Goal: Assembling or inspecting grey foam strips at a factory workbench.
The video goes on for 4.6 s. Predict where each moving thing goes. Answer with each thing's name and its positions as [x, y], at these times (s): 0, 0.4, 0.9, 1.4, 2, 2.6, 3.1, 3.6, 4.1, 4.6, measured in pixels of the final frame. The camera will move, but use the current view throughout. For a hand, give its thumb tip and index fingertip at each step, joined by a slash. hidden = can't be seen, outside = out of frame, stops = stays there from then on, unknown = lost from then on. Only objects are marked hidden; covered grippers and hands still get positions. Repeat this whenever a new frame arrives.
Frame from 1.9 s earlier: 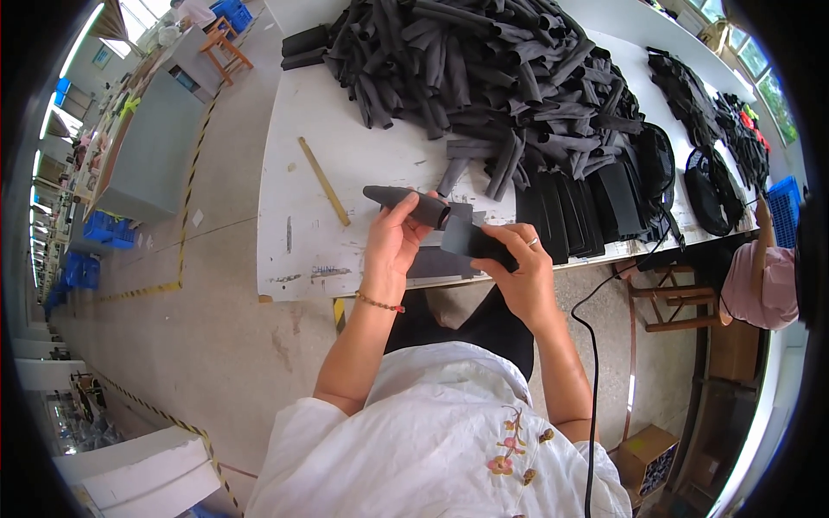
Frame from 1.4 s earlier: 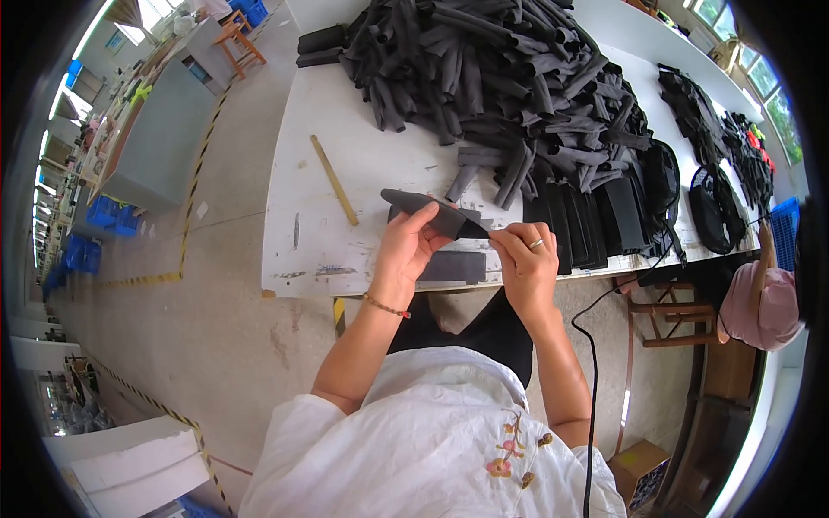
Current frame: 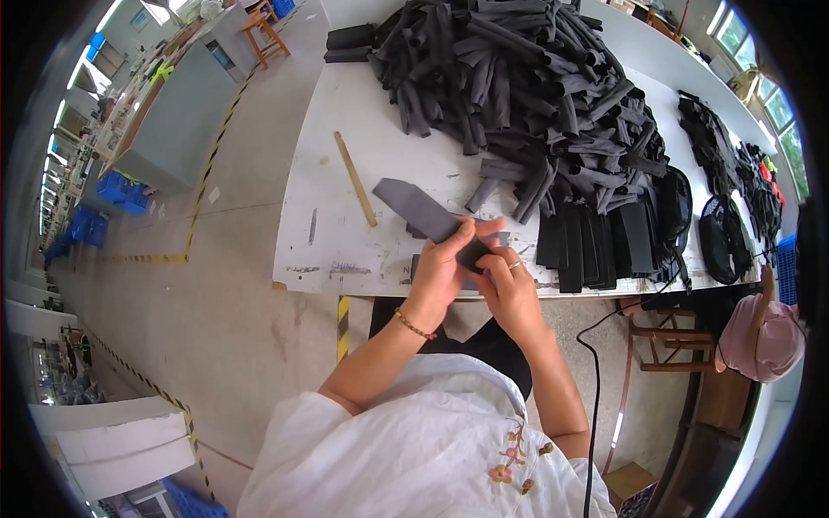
grey fabric sleeve: [425, 215] [443, 227] [445, 227] [441, 222] [436, 244] [481, 230] stops
grey fabric sleeve: [482, 193] [482, 193] [482, 193] [482, 193] [482, 193] [482, 193] [479, 178] [457, 195] stops
black foam strip: hidden hidden hidden hidden hidden hidden [525, 248] [525, 263] [506, 244] [503, 249]
left hand: [469, 225]/[474, 223] [449, 208]/[467, 204] [457, 212]/[472, 208] [436, 201]/[457, 193] [396, 218]/[403, 215] [464, 176]/[455, 167] [478, 168]/[470, 168] [448, 200]/[459, 195] [444, 193]/[455, 193] [450, 199]/[457, 193]
right hand: [477, 275]/[485, 262] [490, 266]/[496, 261] [489, 261]/[495, 256] [483, 249]/[488, 252] [479, 266]/[484, 260] [508, 239]/[521, 232] [528, 279]/[538, 266] [539, 285]/[539, 277] [496, 264]/[518, 256] [495, 267]/[513, 262]

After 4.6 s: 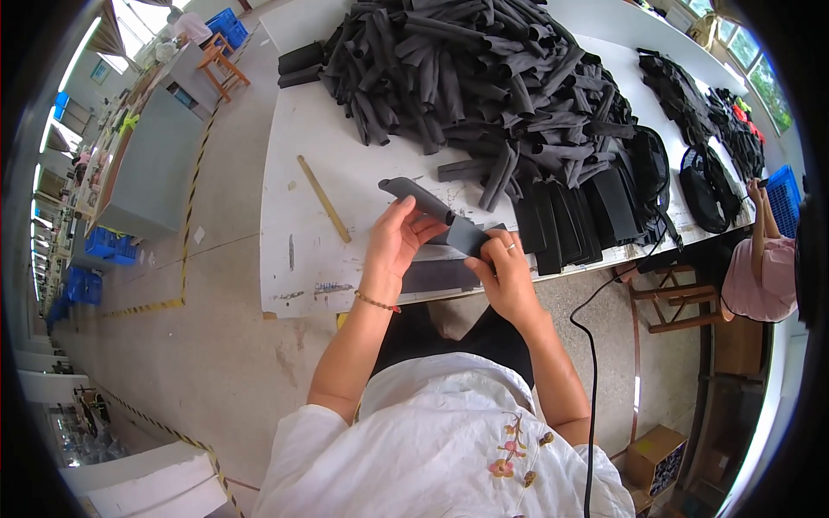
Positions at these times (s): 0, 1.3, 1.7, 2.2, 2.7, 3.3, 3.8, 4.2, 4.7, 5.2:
grey fabric sleeve: [417, 199] [388, 213] [375, 221] [396, 223] [406, 228] [425, 232] [427, 242] [425, 244] [430, 246] [431, 239]
black foam strip: [475, 242] [453, 248] [448, 249] [451, 246] hidden hidden hidden hidden hidden hidden
left hand: [415, 203]/[422, 195] [432, 220]/[423, 204] [425, 214]/[436, 214] [438, 219]/[449, 221] [427, 214]/[447, 209] [385, 206]/[391, 200] [392, 221]/[399, 211] [381, 217]/[396, 212] [387, 220]/[399, 217] [380, 221]/[386, 218]
right hand: [471, 262]/[488, 254] [450, 260]/[461, 223] [455, 272]/[463, 255] [457, 262]/[462, 255] [461, 264]/[468, 256] [470, 265]/[477, 258] [474, 273]/[480, 267] unknown

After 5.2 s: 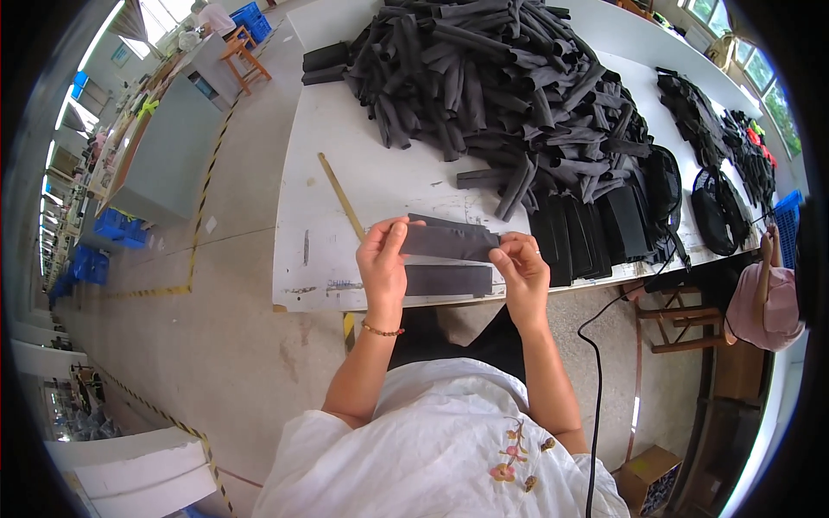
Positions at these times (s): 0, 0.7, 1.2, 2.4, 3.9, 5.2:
grey fabric sleeve: [447, 242] [449, 241] [455, 248] [423, 272] [454, 235] [454, 235]
grey fabric sleeve: [516, 189] [516, 189] [516, 189] [516, 189] [523, 190] [434, 219]
left hand: [397, 221]/[403, 220] [398, 216]/[404, 217] [409, 219]/[415, 221] [404, 227]/[412, 224] [461, 241]/[460, 227] [424, 216]/[434, 211]
right hand: [493, 252]/[493, 251] [484, 249]/[486, 235] [502, 238]/[500, 242] [482, 275]/[479, 268] [516, 209]/[524, 210] [491, 279]/[512, 265]

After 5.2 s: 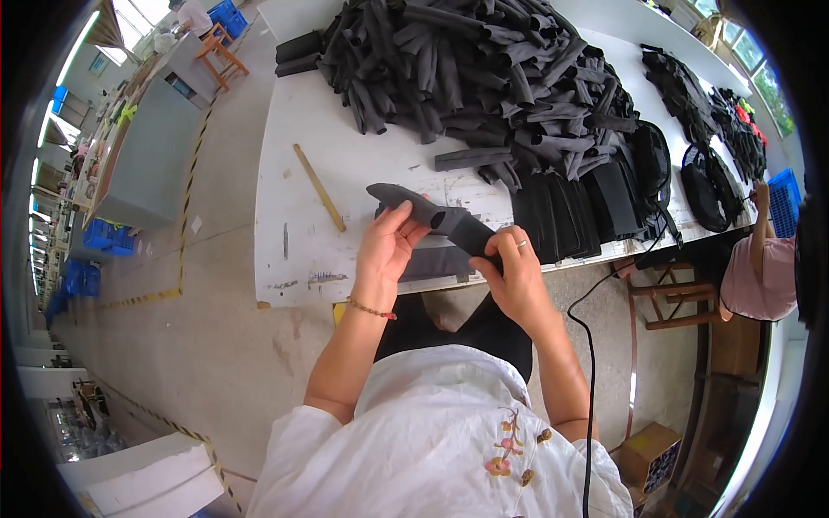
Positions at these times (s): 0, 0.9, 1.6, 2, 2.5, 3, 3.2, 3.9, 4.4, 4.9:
grey fabric sleeve: [412, 205] [415, 206] [387, 215] [377, 216] [390, 224] [394, 228] [399, 225] [391, 230] [397, 247] [394, 244]
black foam strip: [474, 238] [474, 241] [454, 256] [448, 255] [459, 255] hidden hidden hidden hidden hidden
left hand: [404, 201]/[414, 196] [415, 206]/[423, 198] [447, 217]/[454, 211] [427, 210]/[451, 218] [447, 226]/[462, 231] [409, 205]/[426, 198] [417, 204]/[434, 197] [415, 210]/[432, 201] [387, 195]/[400, 196] [392, 200]/[409, 197]
right hand: [476, 263]/[496, 248] [475, 253]/[471, 232] [446, 263]/[459, 235] [450, 274]/[454, 259] [444, 268]/[446, 258] [452, 273]/[458, 264] [464, 261]/[470, 256] [455, 257]/[459, 252] [454, 273]/[461, 269] [456, 265]/[463, 261]

